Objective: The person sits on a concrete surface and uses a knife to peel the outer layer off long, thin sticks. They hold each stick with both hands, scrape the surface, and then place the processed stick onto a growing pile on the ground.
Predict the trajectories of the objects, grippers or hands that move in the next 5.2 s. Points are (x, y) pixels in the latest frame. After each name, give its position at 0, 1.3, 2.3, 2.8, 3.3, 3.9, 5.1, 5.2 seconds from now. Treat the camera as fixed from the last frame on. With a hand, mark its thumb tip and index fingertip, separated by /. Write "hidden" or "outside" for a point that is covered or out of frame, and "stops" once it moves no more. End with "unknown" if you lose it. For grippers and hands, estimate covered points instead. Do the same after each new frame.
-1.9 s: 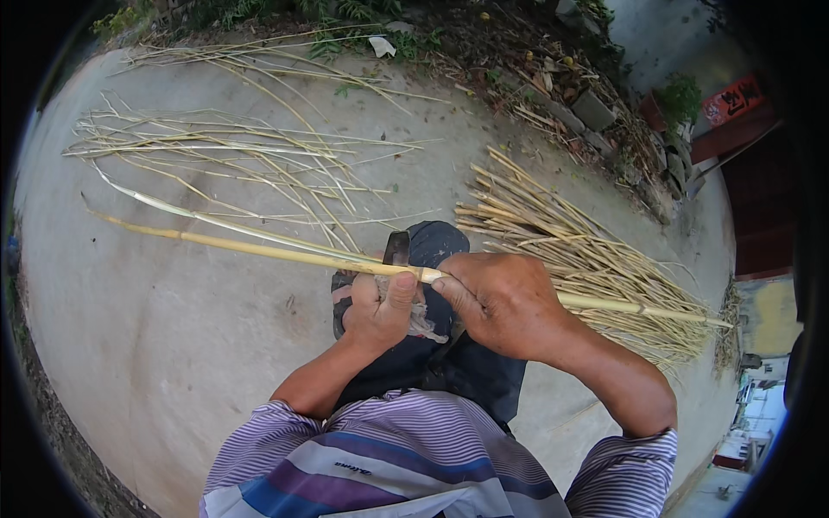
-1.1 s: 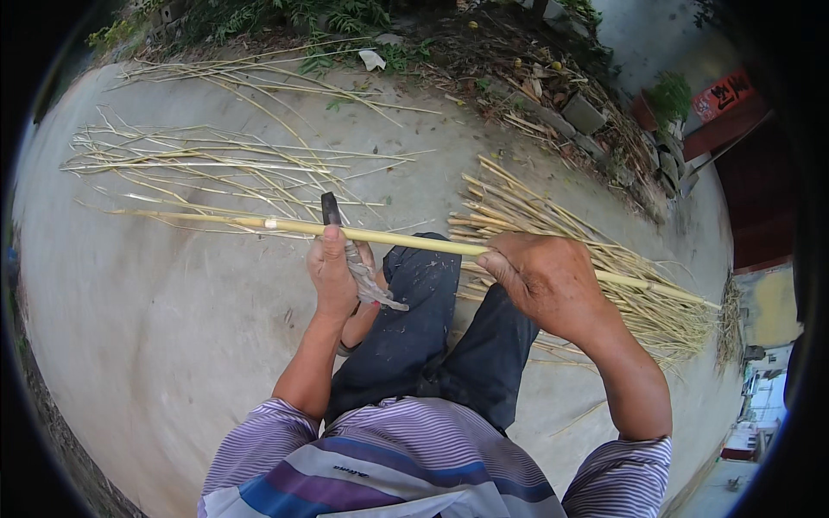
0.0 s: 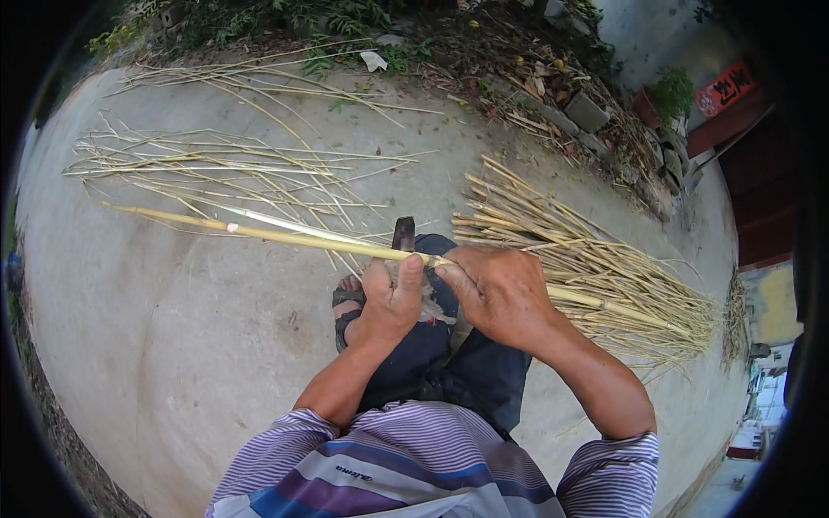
knife with cloth-wrapped handle: (403, 246) (374, 232) (443, 244) (397, 220) (418, 225) (453, 232) (462, 276) (466, 280)
long thin yellow bamboo stick: (389, 254) (378, 242) (393, 244) (369, 224) (370, 222) (361, 210) (283, 222) (277, 224)
left hand: (412, 258)/(417, 264) (380, 239)/(398, 255) (452, 257)/(452, 261) (386, 226)/(419, 244) (427, 239)/(435, 255) (459, 245)/(445, 247) (465, 284)/(461, 290) (467, 290)/(463, 290)
right hand: (444, 274)/(466, 278) (473, 266)/(491, 268) (483, 281)/(501, 287) (516, 267)/(529, 275) (509, 268)/(526, 277) (490, 263)/(508, 272) (503, 293)/(499, 308) (494, 294)/(492, 308)

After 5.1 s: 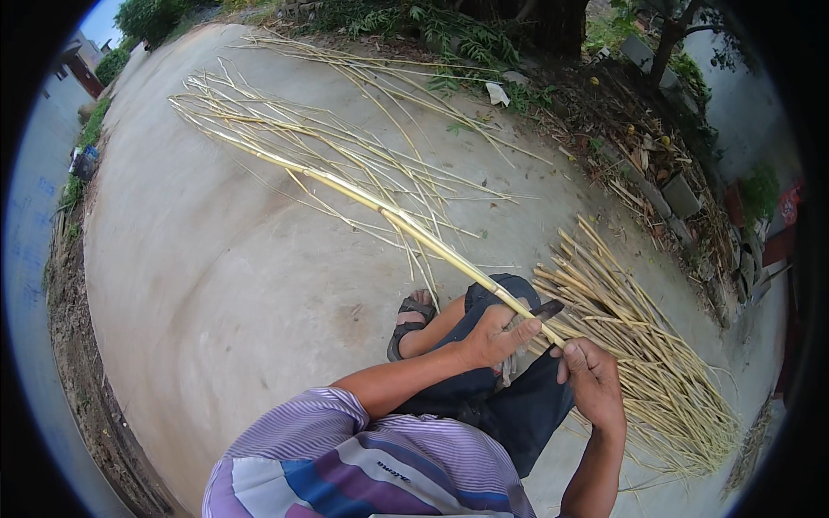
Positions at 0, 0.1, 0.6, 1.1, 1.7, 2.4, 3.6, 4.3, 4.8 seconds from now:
knife with cloth-wrapped handle: (535, 319) (538, 324) (519, 331) (479, 325) (439, 312) (408, 269) hidden hidden hidden
long thin yellow bamboo stick: (395, 218) (389, 217) (346, 209) (313, 219) (302, 218) (304, 199) (309, 192) stops
left hand: (536, 326)/(529, 331) (537, 332)/(531, 332) (520, 343)/(507, 326) (477, 326)/(474, 334) (439, 314)/(456, 311) (409, 259)/(418, 273) (397, 309)/(406, 318) (364, 313)/(363, 321) (360, 310)/(356, 318)
right hand: (566, 344)/(558, 357) (559, 343)/(551, 356) (538, 330)/(526, 343) (506, 324)/(497, 330) (478, 338)/(473, 343) (465, 337)/(465, 323) (528, 433)/(537, 431) (555, 406)/(556, 405) (550, 385)/(554, 375)

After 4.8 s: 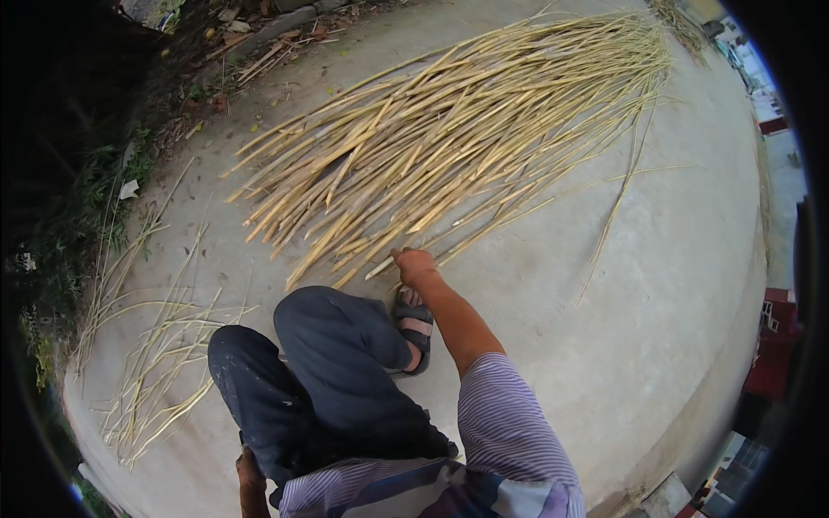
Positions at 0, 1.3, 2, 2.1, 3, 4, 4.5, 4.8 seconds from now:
knife with cloth-wrapped handle: hidden (165, 411) (156, 479) (160, 486) (158, 484) (179, 489) (179, 481) (180, 496)
long bamboo stick with brown husk: (499, 197) (337, 331) (185, 500) (186, 505) (194, 510) (193, 514) (187, 498) (185, 514)
left hand: (245, 444)/(257, 442) (178, 420)/(179, 417) (175, 505)/(163, 471) (177, 507)/(163, 478) (182, 505)/(163, 476) (197, 502)/(178, 486) (194, 497)/(182, 477) (192, 509)/(180, 489)
right hand: (404, 267)/(396, 254) (214, 394)/(186, 374) (190, 489)/(164, 489) (192, 493)/(166, 493) (200, 507)/(180, 496) outside/(179, 502) (187, 505)/(187, 496) outside/(185, 509)

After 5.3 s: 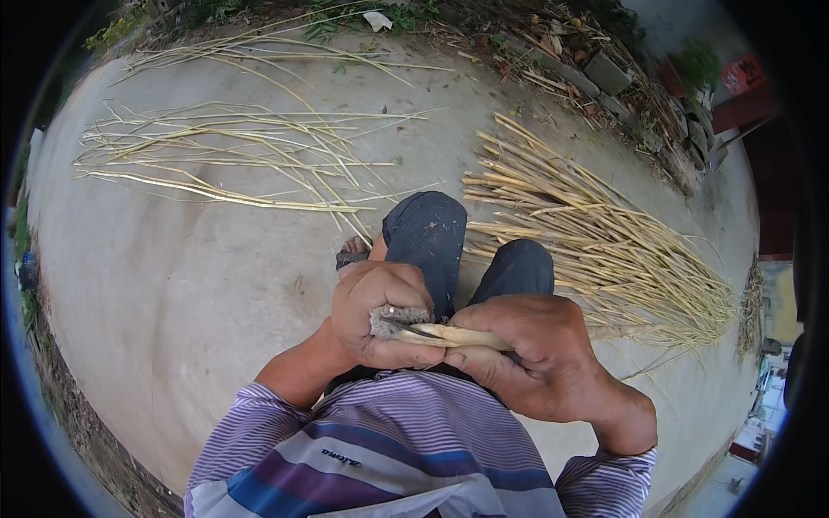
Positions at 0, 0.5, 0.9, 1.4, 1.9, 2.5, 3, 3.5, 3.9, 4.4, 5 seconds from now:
knife with cloth-wrapped handle: (399, 325) (427, 311) (373, 297) (423, 306) (441, 293) (413, 257) (428, 257) (466, 224) (417, 177) (434, 213) (446, 207)
long bamboo stick with brown husk: (544, 342) (556, 340) (562, 319) (555, 315) (555, 308) (550, 294) (547, 294) (530, 257) (541, 231) (527, 259) (532, 238)
left hand: (437, 358)/(419, 310) (445, 363)/(432, 307) (420, 338)/(405, 287) (459, 343)/(436, 288) (461, 324)/(443, 281) (418, 300)/(415, 255) (444, 310)/(435, 250) (467, 253)/(439, 224) (428, 212)/(419, 199) (461, 284)/(438, 243) (447, 244)/(428, 206)
right hand: (455, 362)/(455, 335) (467, 355)/(470, 331) (522, 336)/(520, 318) (495, 331)/(509, 311) (478, 315)/(496, 296) (463, 299)/(475, 270) (458, 298)/(474, 258) (494, 259)/(503, 223) (523, 245)/(537, 233) (510, 292)/(534, 271) (523, 258)/(530, 237)

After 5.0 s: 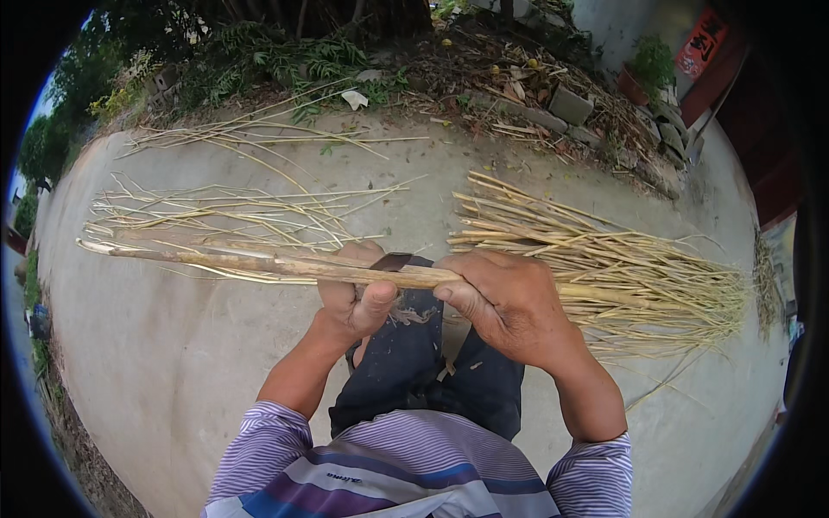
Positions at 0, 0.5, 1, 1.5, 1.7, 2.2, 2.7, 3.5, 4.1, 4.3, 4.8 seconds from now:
knife with cloth-wrapped handle: (385, 267) (346, 249) (404, 283) (331, 259) (402, 271) (413, 275) (404, 287) (431, 287) (429, 304) (418, 302) (409, 298)
long bamboo stick with brown husk: (453, 278) (448, 273) (442, 299) (442, 283) (429, 287) (435, 293) (443, 302) (441, 298) (447, 314) (444, 312) (438, 308)
left hand: (382, 292)/(377, 268) (364, 277)/(364, 260) (417, 313)/(411, 286) (335, 287)/(345, 260) (405, 301)/(397, 277) (418, 304)/(404, 275) (421, 312)/(405, 282) (433, 324)/(412, 290) (431, 329)/(406, 295) (437, 340)/(413, 300) (405, 325)/(397, 290)
right hand: (445, 295)/(452, 278) (464, 292)/(474, 281) (441, 313)/(459, 305) (460, 302)/(468, 271) (443, 307)/(452, 282) (451, 309)/(457, 283) (465, 318)/(477, 306) (469, 317)/(473, 287) (464, 326)/(467, 306) (467, 331)/(475, 311) (474, 326)/(483, 305)

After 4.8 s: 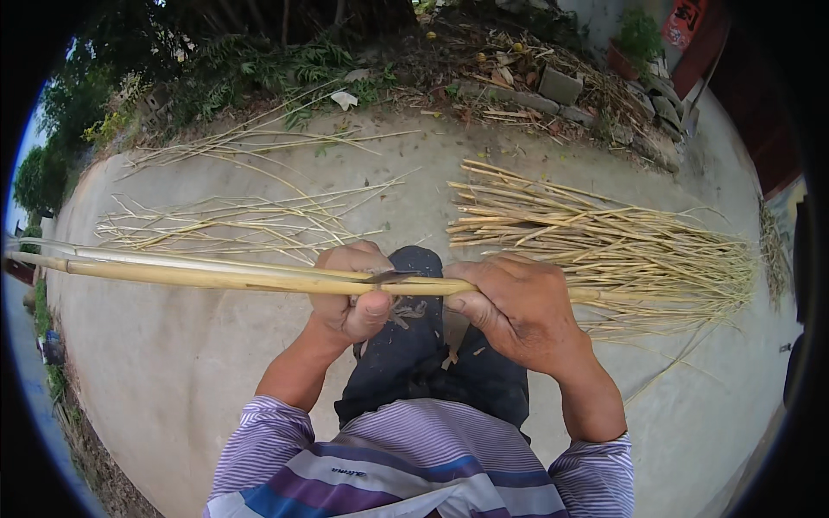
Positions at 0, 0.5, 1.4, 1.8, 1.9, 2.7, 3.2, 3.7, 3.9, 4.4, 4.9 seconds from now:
knife with cloth-wrapped handle: (385, 278) (326, 273) (370, 296) (307, 296) (337, 310) (321, 302) (325, 305) (290, 289) (326, 281) (320, 276) (335, 274)
long bamboo stick with brown husk: (414, 286) (399, 287) (403, 312) (391, 315) (379, 324) (348, 308) (322, 311) (309, 294) (314, 292) (311, 286) (325, 282)
left hand: (379, 304)/(375, 272) (362, 313)/(356, 276) (397, 350)/(384, 294) (315, 352)/(332, 292) (353, 369)/(358, 302) (330, 340)/(337, 289) (330, 339)/(334, 297) (290, 307)/(317, 289) (320, 298)/(341, 281) (315, 288)/(343, 277) (319, 285)/(344, 271)
right hand: (453, 302)/(461, 281) (443, 305)/(450, 287) (420, 328)/(437, 318) (450, 334)/(453, 305) (434, 341)/(437, 312) (393, 320)/(415, 310) (352, 327)/(354, 306) (364, 297)/(393, 293) (354, 295)/(370, 287) (349, 289)/(370, 281) (368, 281)/(386, 275)

